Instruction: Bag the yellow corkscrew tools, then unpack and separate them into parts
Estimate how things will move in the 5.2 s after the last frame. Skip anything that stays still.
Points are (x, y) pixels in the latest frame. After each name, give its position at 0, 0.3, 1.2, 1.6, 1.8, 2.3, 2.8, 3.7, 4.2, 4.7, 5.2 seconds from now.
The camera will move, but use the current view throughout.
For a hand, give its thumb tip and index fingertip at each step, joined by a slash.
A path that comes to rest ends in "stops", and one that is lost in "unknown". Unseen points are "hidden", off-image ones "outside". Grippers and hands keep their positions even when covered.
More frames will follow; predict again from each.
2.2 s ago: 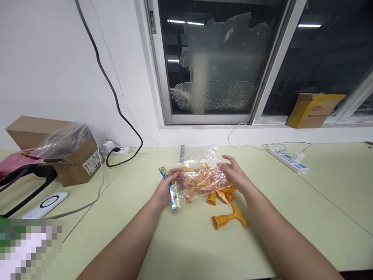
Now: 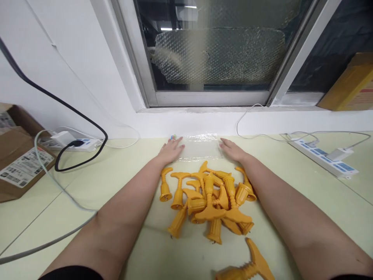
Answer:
yellow T-handle corkscrew: (165, 184) (165, 184) (165, 184) (159, 187) (163, 191) (144, 173) (180, 224) (153, 199) (150, 200) (146, 198) (163, 236)
yellow T-handle corkscrew: (247, 185) (247, 185) (247, 185) (247, 189) (245, 190) (280, 182) (209, 233) (171, 192) (169, 197) (171, 188) (180, 245)
yellow T-handle corkscrew: hidden hidden hidden hidden hidden (239, 193) (239, 193) (239, 193) (235, 194) (248, 182) (200, 215)
left hand: (183, 145)/(181, 139) (142, 138)/(145, 139) (144, 175)/(140, 172) (161, 188)/(160, 174) (162, 189)/(162, 179) (152, 173)/(154, 170) (186, 210)/(194, 199) (184, 202)/(169, 180) (182, 198)/(173, 188) (183, 198)/(173, 179) (200, 239)/(200, 204)
right hand: (221, 144)/(220, 140) (264, 135)/(265, 144) (268, 169)/(274, 173) (251, 182)/(241, 175) (248, 186)/(238, 180) (256, 175)/(253, 169) (221, 223)/(217, 200) (234, 199)/(223, 188) (228, 200)/(227, 185) (242, 185)/(242, 180) (203, 246)/(195, 233)

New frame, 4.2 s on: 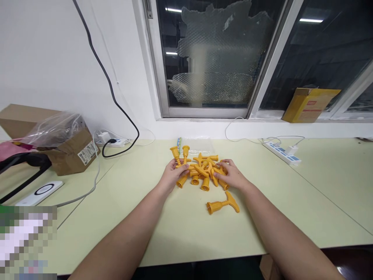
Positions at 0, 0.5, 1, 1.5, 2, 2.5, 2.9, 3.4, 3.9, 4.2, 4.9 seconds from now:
yellow T-handle corkscrew: (177, 157) (174, 157) (185, 162) (185, 162) (200, 176) (201, 169) (197, 159) (189, 157) (189, 157) (192, 157) (186, 155)
yellow T-handle corkscrew: (185, 156) (186, 153) (192, 160) (191, 161) (204, 179) (205, 173) (204, 163) (197, 161) (197, 161) (198, 163) (193, 160)
yellow T-handle corkscrew: (220, 169) (227, 161) (199, 164) (197, 164) (206, 185) (207, 183) (202, 176) (199, 175) (199, 176) (197, 178) (188, 174)
yellow corkscrew cap: hidden hidden hidden hidden hidden hidden hidden hidden hidden (213, 177) (246, 166)
left hand: (189, 165)/(183, 162) (189, 165)/(183, 158) (199, 175)/(199, 166) (200, 174)/(199, 166) (201, 199)/(208, 183) (203, 189)/(201, 170) (202, 175)/(195, 171) (195, 169)/(187, 168) (194, 172)/(187, 168) (196, 175)/(191, 167) (187, 159)/(184, 163)
right hand: (216, 173)/(216, 166) (224, 164)/(225, 162) (200, 184)/(196, 176) (201, 184)/(196, 174) (215, 179)/(212, 160) (212, 173)/(212, 162) (209, 168)/(209, 171) (208, 178)/(209, 173) (207, 180)/(208, 173) (207, 175)/(206, 178) (245, 168)/(245, 165)

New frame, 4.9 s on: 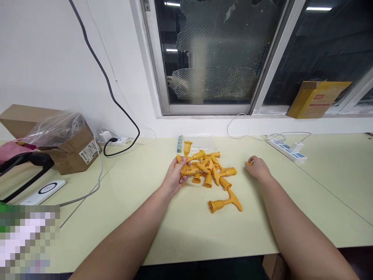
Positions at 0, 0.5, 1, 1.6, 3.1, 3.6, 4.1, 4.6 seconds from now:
yellow T-handle corkscrew: (186, 153) (196, 155) (195, 155) (187, 153) (194, 156) (194, 156) (194, 156) (190, 153)
yellow T-handle corkscrew: (194, 158) (200, 162) (201, 169) (196, 163) (200, 170) (199, 171) (195, 170) (191, 167)
yellow T-handle corkscrew: (189, 173) (193, 181) (191, 184) (193, 177) (189, 183) (187, 182) (187, 181) (185, 177)
yellow corkscrew cap: hidden hidden hidden hidden hidden hidden (218, 172) (232, 159)
left hand: (188, 158)/(185, 161) (196, 164)/(192, 164) (199, 170)/(193, 166) (194, 162)/(188, 163) (191, 165)/(189, 166) (189, 163)/(188, 164) (188, 165)/(190, 161) (188, 164)/(188, 155)
right hand: (248, 165)/(248, 163) (211, 173)/(214, 155) (210, 167)/(210, 166) (205, 184)/(203, 180) (213, 172)/(211, 167) (213, 178)/(212, 172) (214, 174)/(212, 170) (232, 158)/(235, 157)

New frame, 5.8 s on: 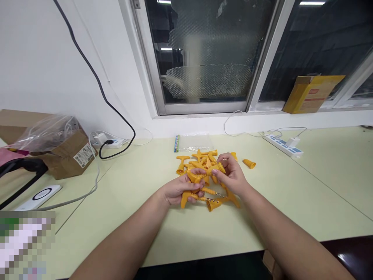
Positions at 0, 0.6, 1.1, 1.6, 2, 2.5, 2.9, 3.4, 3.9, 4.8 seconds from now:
yellow T-handle corkscrew: (205, 173) (199, 170) (198, 169) (191, 169) (175, 157) (151, 163) (149, 162) (157, 162) stops
yellow T-handle corkscrew: (201, 188) (196, 181) (194, 180) (192, 179) hidden hidden hidden (141, 165) hidden hidden
yellow T-handle corkscrew: (192, 197) (190, 190) (187, 188) (186, 187) hidden hidden hidden (129, 174) (133, 173) (133, 173)
yellow corkscrew cap: (234, 156) (234, 156) (234, 156) (234, 156) (234, 156) (234, 156) (234, 156) (232, 153) (226, 147) (221, 149)
yellow corkscrew cap: hidden hidden hidden (218, 168) (238, 161) (246, 157) (246, 155) (235, 147) (240, 150) (250, 160)
left hand: (199, 186)/(202, 175) (194, 168)/(192, 170) (193, 167)/(191, 169) (193, 167)/(193, 167) (182, 159)/(180, 159) (155, 166)/(154, 163) (152, 168)/(151, 159) (154, 169)/(155, 161) (160, 169)/(162, 163) (162, 170)/(165, 165)
right hand: (213, 170)/(218, 164) (213, 165)/(213, 169) (211, 171)/(210, 168) (215, 169)/(213, 166) (233, 164)/(233, 162) (245, 160)/(244, 155) (245, 160)/(246, 156) (238, 155)/(236, 151) (241, 153)/(241, 150) (228, 152)/(226, 148)

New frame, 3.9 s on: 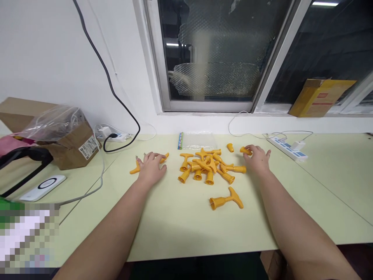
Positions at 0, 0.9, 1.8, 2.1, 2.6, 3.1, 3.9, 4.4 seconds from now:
yellow corkscrew cap: (230, 147) (225, 148) (267, 172) (268, 174) stops
yellow corkscrew cap: (245, 151) (256, 161) stops
pair of yellow T-handle corkscrews: hidden hidden hidden hidden (185, 173) (185, 173) (189, 168) (179, 163)
left hand: (163, 165)/(165, 159) (166, 166)/(168, 161) (184, 173)/(188, 169) (186, 180)/(189, 173) (189, 179)/(193, 172) (189, 177)/(193, 172) (199, 188)/(201, 180) (180, 161)/(182, 158)
right hand: (245, 154)/(245, 151) (233, 152)/(231, 148) (260, 172)/(265, 173) (255, 172)/(263, 167) (214, 166)/(212, 157) (206, 169)/(205, 161) (210, 171)/(204, 163) (213, 167)/(212, 162)

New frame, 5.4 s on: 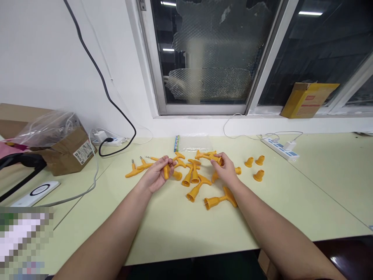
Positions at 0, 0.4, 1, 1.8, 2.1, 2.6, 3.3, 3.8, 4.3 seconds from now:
pair of yellow T-handle corkscrews: (171, 171) (178, 172) (179, 169) (175, 168) (186, 183) (193, 193) (192, 189) stops
yellow T-handle corkscrew: (236, 170) (236, 170) (236, 170) (226, 162) (205, 161) (197, 172) (192, 170) stops
left hand: (169, 160)/(168, 158) (176, 169)/(177, 162) (173, 158)/(171, 160) (168, 163)/(164, 159) (166, 157)/(177, 167) (185, 178)/(189, 170) (188, 177)/(183, 174) stops
right hand: (212, 160)/(214, 158) (208, 163)/(208, 163) (208, 166)/(209, 163) (230, 166)/(230, 163) (210, 166)/(210, 161) (201, 179)/(201, 176) (203, 167)/(201, 173) (207, 168)/(203, 169) (204, 178)/(202, 173)

